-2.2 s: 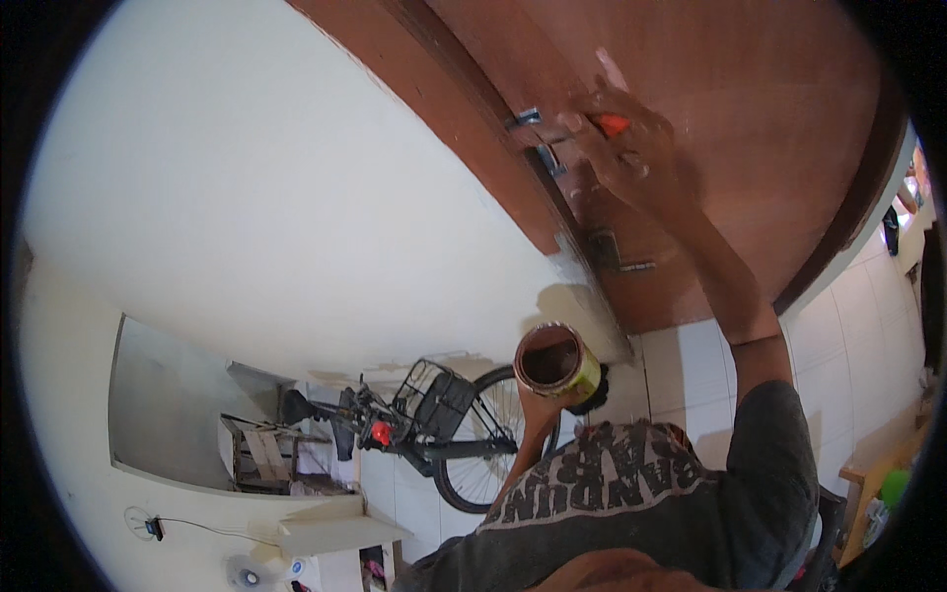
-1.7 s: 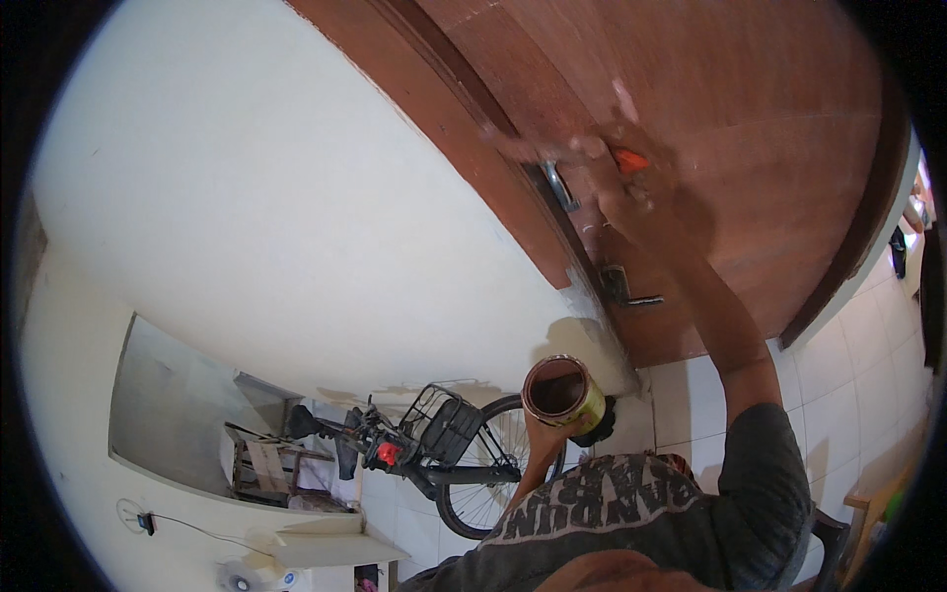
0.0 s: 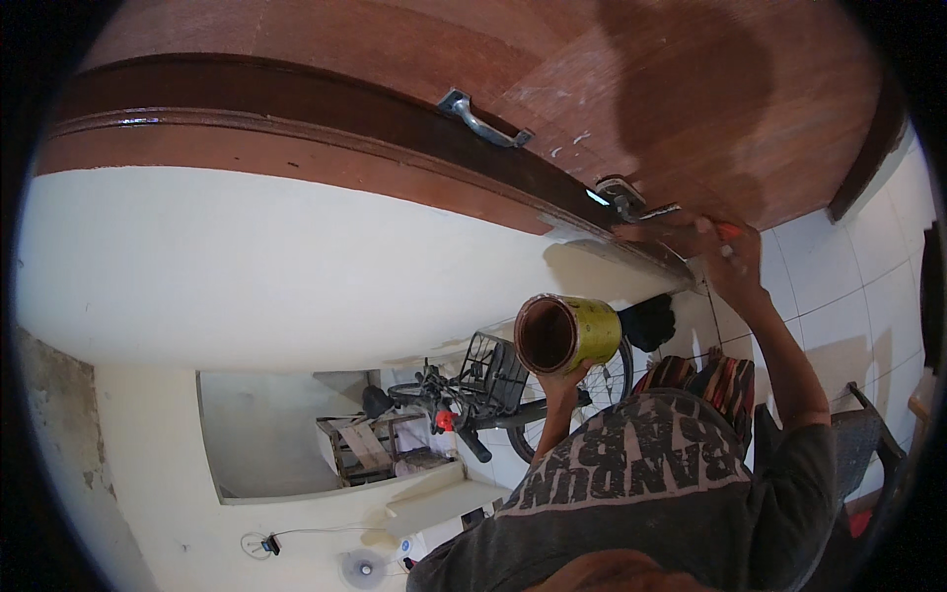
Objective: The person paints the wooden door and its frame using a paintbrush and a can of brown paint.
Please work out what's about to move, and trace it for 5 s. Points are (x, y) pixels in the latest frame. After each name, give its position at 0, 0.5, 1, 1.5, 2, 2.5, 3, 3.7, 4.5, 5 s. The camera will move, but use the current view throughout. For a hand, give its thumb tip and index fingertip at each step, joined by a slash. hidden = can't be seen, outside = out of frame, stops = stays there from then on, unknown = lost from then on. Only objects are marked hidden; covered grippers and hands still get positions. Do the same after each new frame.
yellow-green can of brown paint: (567, 333) (583, 321) (598, 325) (613, 323) (608, 299) (604, 300) (597, 296) (416, 360) (406, 354) (459, 361)
paintbrush with orange-tipped handle: (673, 232) (641, 289) (600, 349) (606, 332) (599, 332) (605, 274) (619, 286) (353, 336) (252, 270) (135, 234)
left hand: (595, 358)/(552, 328) (617, 342)/(574, 305) (645, 355)/(590, 302) (650, 359)/(594, 293) (640, 332)/(578, 277) (635, 331)/(575, 276) (626, 332)/(576, 271) (440, 399)/(407, 330) (425, 386)/(399, 340) (485, 382)/(445, 344)
right hand: (696, 220)/(689, 214) (668, 285)/(661, 264) (599, 365)/(603, 347) (610, 348)/(607, 332) (619, 344)/(607, 334) (602, 252)/(616, 245) (639, 280)/(638, 268) (339, 313)/(352, 296) (249, 236)/(253, 227) (139, 219)/(143, 204)

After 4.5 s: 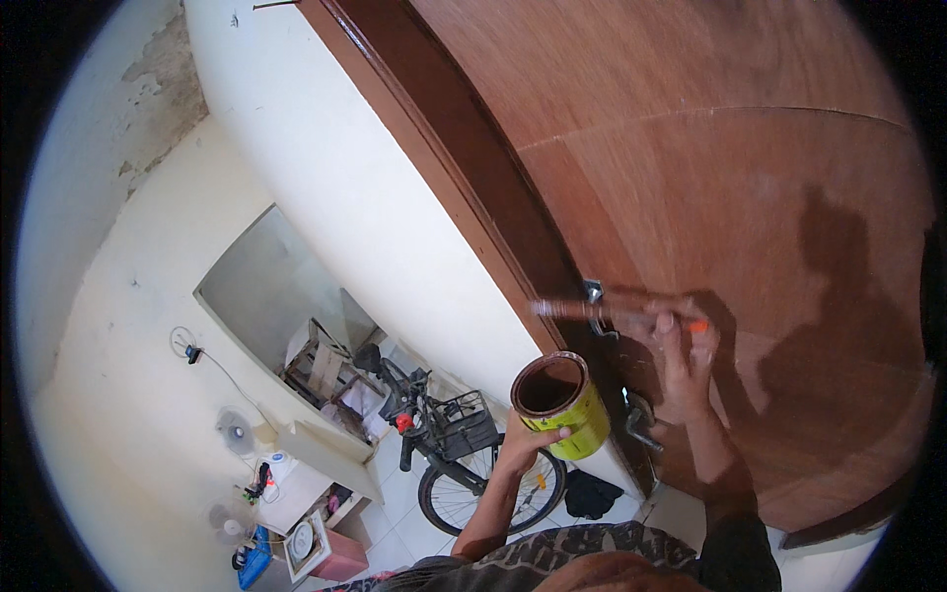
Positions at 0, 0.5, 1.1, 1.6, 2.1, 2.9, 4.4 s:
yellow-green can of brown paint: (561, 404) (567, 429) (580, 438) (581, 447) (580, 458) (579, 466) (590, 468)
paintbrush with orange-tipped handle: (616, 314) (564, 159) (547, 98) (598, 179) (615, 213) (626, 276) (667, 345)
left hand: (565, 432)/(553, 389) (579, 453)/(560, 411) (593, 459)/(573, 422) (594, 471)/(570, 428) (591, 491)/(570, 445) (592, 500)/(570, 451) (608, 502)/(582, 453)
right hand: (651, 316)/(645, 305) (591, 172)/(596, 165) (569, 97)/(576, 104) (621, 177)/(626, 183) (614, 204)/(628, 210) (629, 262)/(635, 265) (670, 340)/(669, 337)

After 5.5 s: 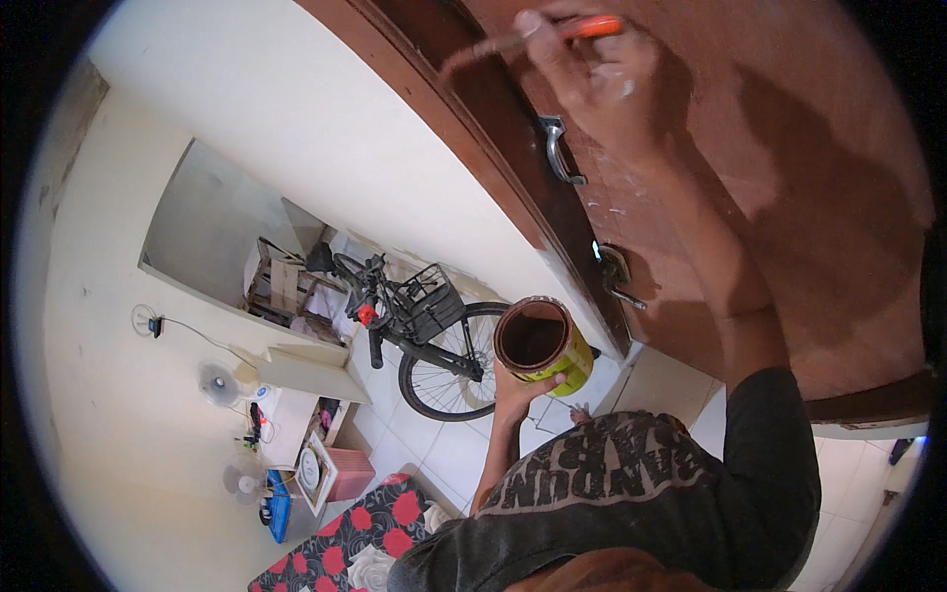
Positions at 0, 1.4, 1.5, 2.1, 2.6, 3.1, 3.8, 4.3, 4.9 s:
yellow-green can of brown paint: (543, 345) (545, 342) (545, 342) (543, 343) (536, 349) (528, 328) (535, 306) hidden hidden
paintbrush with orange-tipped handle: (525, 40) (618, 206) (623, 193) (621, 180) (615, 166) (612, 172) hidden hidden hidden
brown wooden door: (755, 155) (755, 155) (755, 155) (766, 134) (753, 127) (748, 130) (763, 45) stops
left hand: (566, 378)/(536, 328) (569, 368)/(532, 319) (570, 369)/(532, 318) (570, 368)/(536, 326) (558, 372)/(524, 338) (548, 355)/(518, 315) (559, 327)/(515, 289) unknown
right hand: (534, 37)/(545, 34) (622, 180)/(629, 185) (624, 170)/(631, 176) (618, 141)/(625, 152) (613, 119)/(615, 133) (621, 131)/(618, 138) unknown

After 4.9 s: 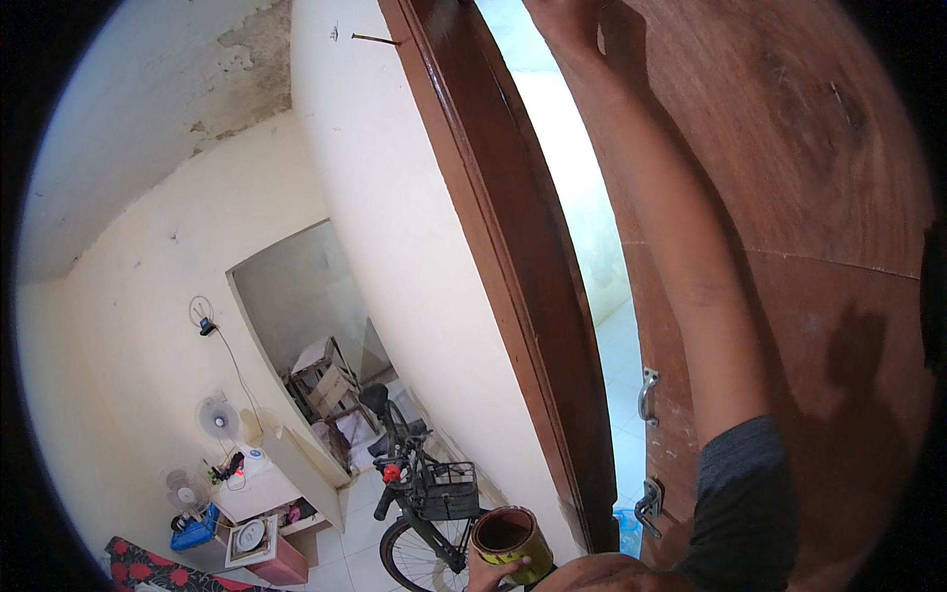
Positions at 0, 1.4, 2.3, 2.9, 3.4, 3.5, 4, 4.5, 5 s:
paintbrush with orange-tipped handle: hidden hidden (517, 76) (635, 165) (564, 84) (551, 71) (495, 24) (516, 43) (557, 78)
right hand: outside outside/(558, 13) (577, 16)/(590, 34) (645, 152)/(655, 169) outside/(557, 16) outside/(554, 22) outside/(560, 6) outside outside

